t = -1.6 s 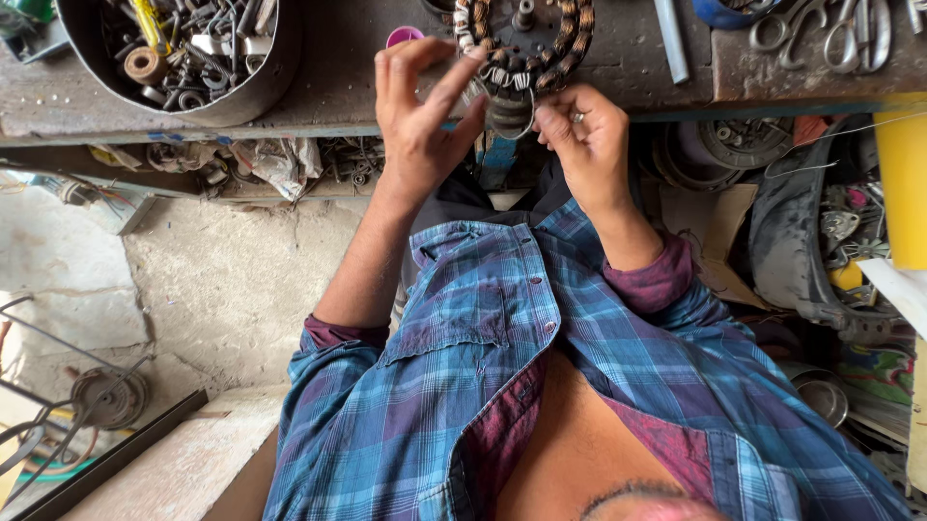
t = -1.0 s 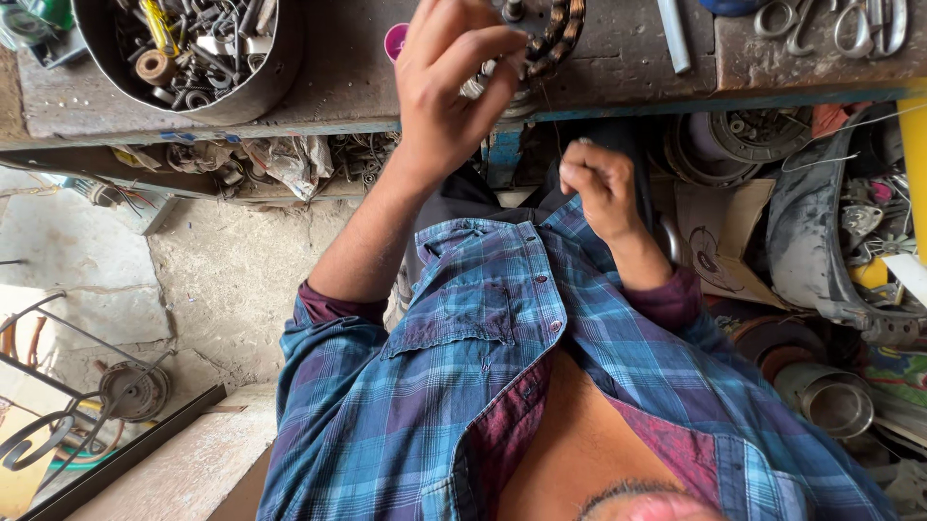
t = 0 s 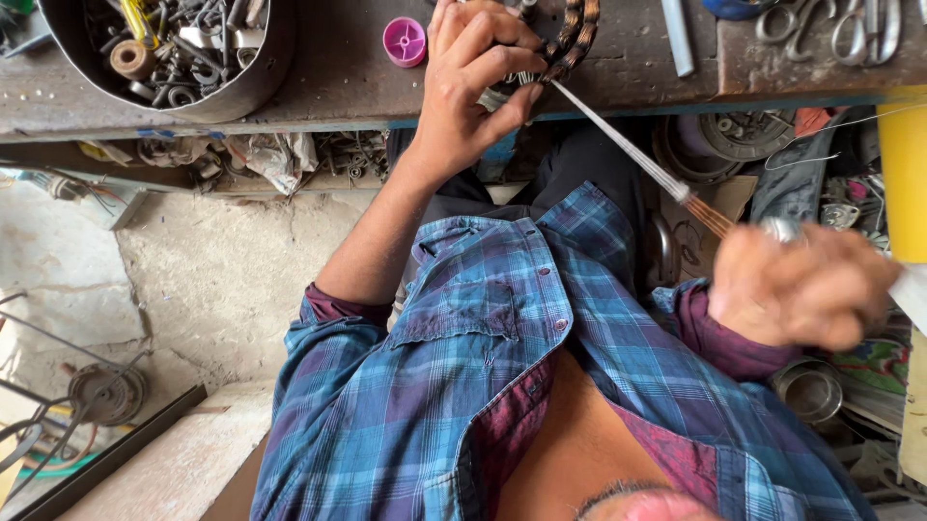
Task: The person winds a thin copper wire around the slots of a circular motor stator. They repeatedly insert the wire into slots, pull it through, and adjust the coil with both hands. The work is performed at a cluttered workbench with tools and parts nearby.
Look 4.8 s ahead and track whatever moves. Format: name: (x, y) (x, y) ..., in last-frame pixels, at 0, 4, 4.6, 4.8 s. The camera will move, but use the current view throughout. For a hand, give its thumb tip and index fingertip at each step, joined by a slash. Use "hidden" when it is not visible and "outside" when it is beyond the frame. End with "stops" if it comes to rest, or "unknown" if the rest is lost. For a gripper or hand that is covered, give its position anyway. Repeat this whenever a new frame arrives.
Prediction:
thin white lacing cord with copper wire tip: (637, 156) (611, 112) stops
left hand: (536, 93)/(533, 63) (537, 32)/(538, 16) (546, 41)/(535, 28) (552, 57)/(542, 34)

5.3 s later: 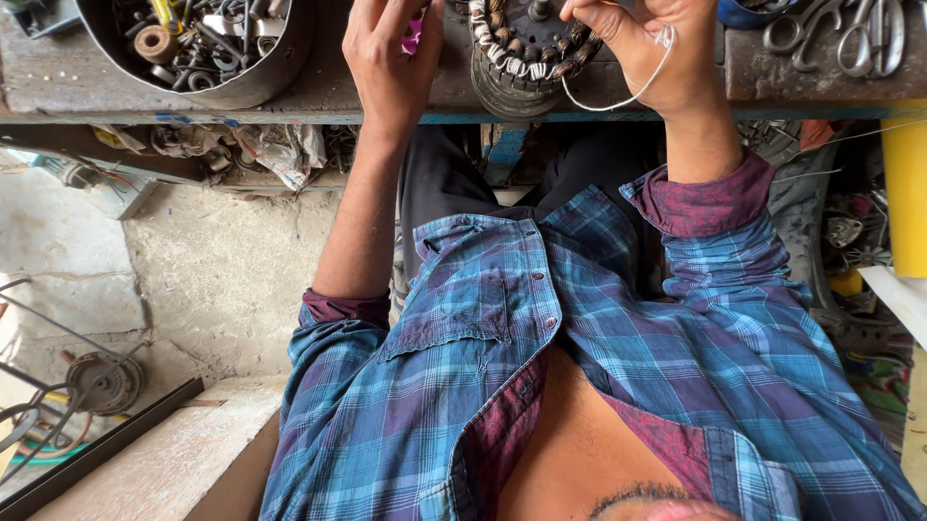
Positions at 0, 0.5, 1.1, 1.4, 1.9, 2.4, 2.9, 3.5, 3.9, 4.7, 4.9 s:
thin white lacing cord with copper wire tip: (620, 103) (590, 111) (551, 98) (550, 92) (549, 83) (558, 96) (572, 131) (587, 146) (611, 148) (589, 153) (591, 142)
left hand: (439, 3)/(427, 2) (424, 6)/(416, 12) (546, 67)/(558, 23) (568, 99)/(593, 72) (572, 65)/(578, 35) (596, 85)/(602, 68) (547, 95)/(553, 69) (565, 86)/(565, 63) (569, 111)/(574, 72) (556, 110)/(553, 43) (516, 82)/outside
right hand: (581, 10)/(579, 8) (572, 51)/(571, 44) (562, 48)/(554, 15) (564, 61)/(567, 17) (560, 85)/(549, 91) (580, 93)/(560, 103) (585, 220)/(590, 232) (607, 227)/(608, 235) (703, 235)/(698, 222) (672, 176)/(660, 188) (674, 173)/(661, 179)

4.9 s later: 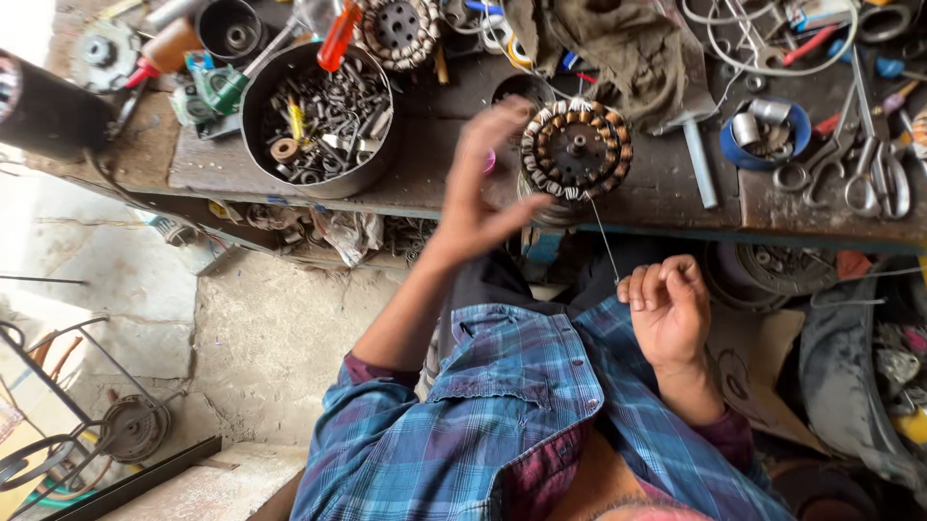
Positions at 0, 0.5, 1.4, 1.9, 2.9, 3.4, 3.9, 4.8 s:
thin white lacing cord with copper wire tip: (604, 240) (585, 238) (579, 225) (579, 224) (634, 192) (624, 200) (650, 207) (630, 221)
left hand: (543, 191)/(515, 116) (514, 221)/(509, 181) (569, 213)/(566, 178) (522, 247)/(517, 229) (368, 176)/(277, 160) (484, 155)/(471, 160) (490, 142)/(479, 147) (477, 159)/(470, 163)
right hand: (675, 271)/(665, 275) (636, 257)/(627, 259) (568, 259)/(571, 256) (580, 255)/(574, 255) (689, 175)/(686, 177) (671, 176)/(669, 178) (692, 167)/(691, 168) (672, 179)/(663, 189)

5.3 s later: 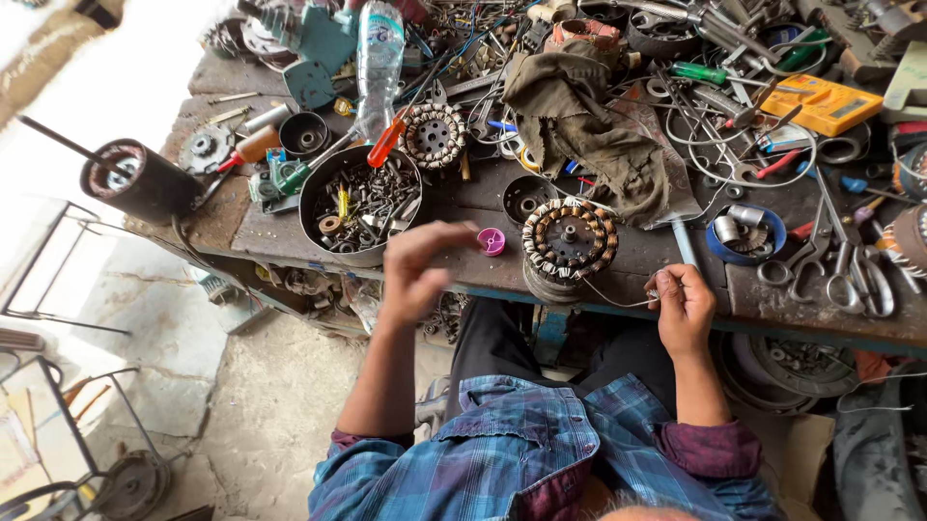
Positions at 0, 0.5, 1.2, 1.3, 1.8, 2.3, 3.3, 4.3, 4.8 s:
thin white lacing cord with copper wire tip: (620, 302) (610, 306) (607, 312) (605, 308) (590, 308) (570, 321) (569, 302) (566, 279) (546, 284)
left hand: (456, 271)/(473, 233) (499, 261)/(480, 270) (431, 238)/(379, 237) (301, 239)/(230, 241) (504, 317)/(516, 278) (583, 353)/(587, 348) (573, 311)/(578, 278) (562, 262)/(566, 249) (553, 266)/(559, 252)
right hand: (662, 271)/(657, 277) (650, 278)/(649, 284) (648, 280)/(647, 286) (644, 280)/(644, 286) (637, 279)/(639, 280) (595, 311)/(611, 312) (573, 297)/(577, 295) (587, 283)/(599, 273) (573, 274)/(578, 271)

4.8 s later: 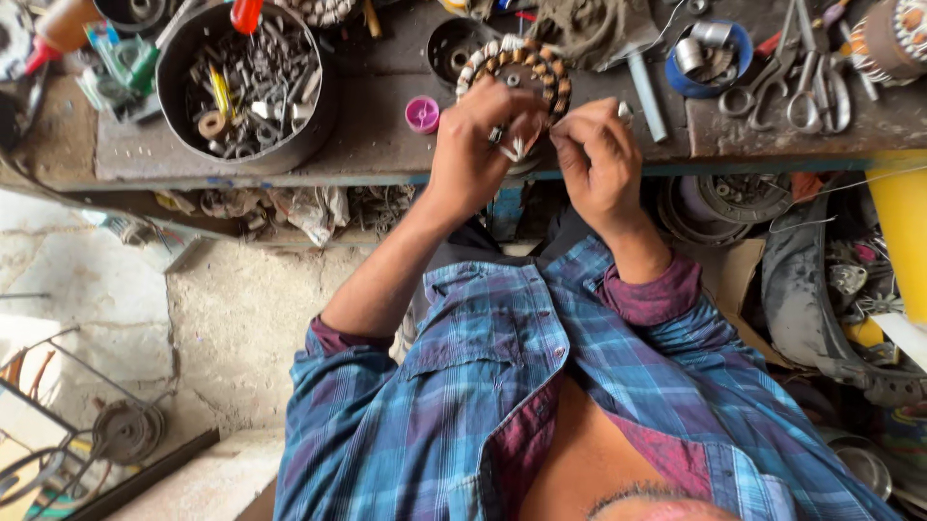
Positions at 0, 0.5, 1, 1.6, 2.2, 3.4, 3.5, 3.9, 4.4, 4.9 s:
thin white lacing cord with copper wire tip: (521, 148) (542, 176) (501, 148) (494, 134) (504, 148) (523, 121) (518, 118) (518, 141) (546, 150) (530, 167)
left hand: (529, 122)/(536, 100) (539, 131)/(543, 121) (519, 110)/(517, 99) (520, 117)/(521, 105) (526, 126)/(521, 115) (510, 127)/(509, 91) (511, 131)/(513, 98) (518, 134)/(515, 93) (526, 131)/(527, 112) (538, 126)/(535, 112)
right hand: (554, 128)/(562, 124) (553, 129)/(566, 126) (584, 134)/(593, 133) (567, 163)/(575, 165) (535, 153)/(531, 162) (597, 234)/(595, 245) (590, 214)/(582, 219) (534, 184)/(521, 187) (569, 178)/(574, 208) (562, 170)/(543, 174)

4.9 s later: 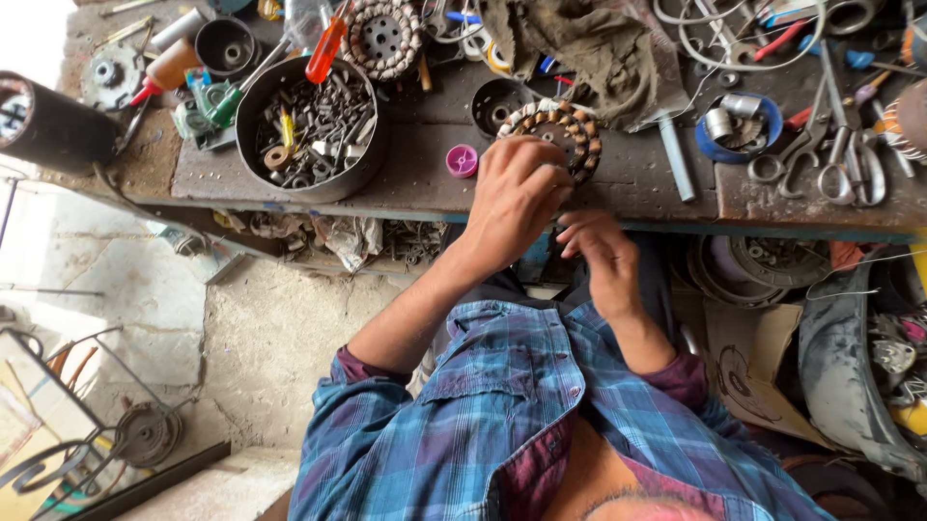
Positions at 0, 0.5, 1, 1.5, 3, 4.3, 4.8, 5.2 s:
thin white lacing cord with copper wire tip: (556, 224) (572, 222) (592, 231) (596, 234) (574, 232) (589, 243) (582, 270) (596, 244)
left hand: (565, 190)/(563, 177) (549, 204)/(569, 180) (548, 205)/(562, 192) (559, 204)/(569, 185) (600, 289)/(609, 265) (600, 259)/(596, 244) (565, 240)/(573, 219) (568, 231)/(564, 222)
right hand: (586, 229)/(568, 232) (625, 234)/(619, 263) (675, 274)/(669, 301) (671, 282)/(669, 304) (667, 354)/(631, 307) (610, 199)/(609, 184) (591, 252)/(577, 234) (616, 227)/(609, 213)

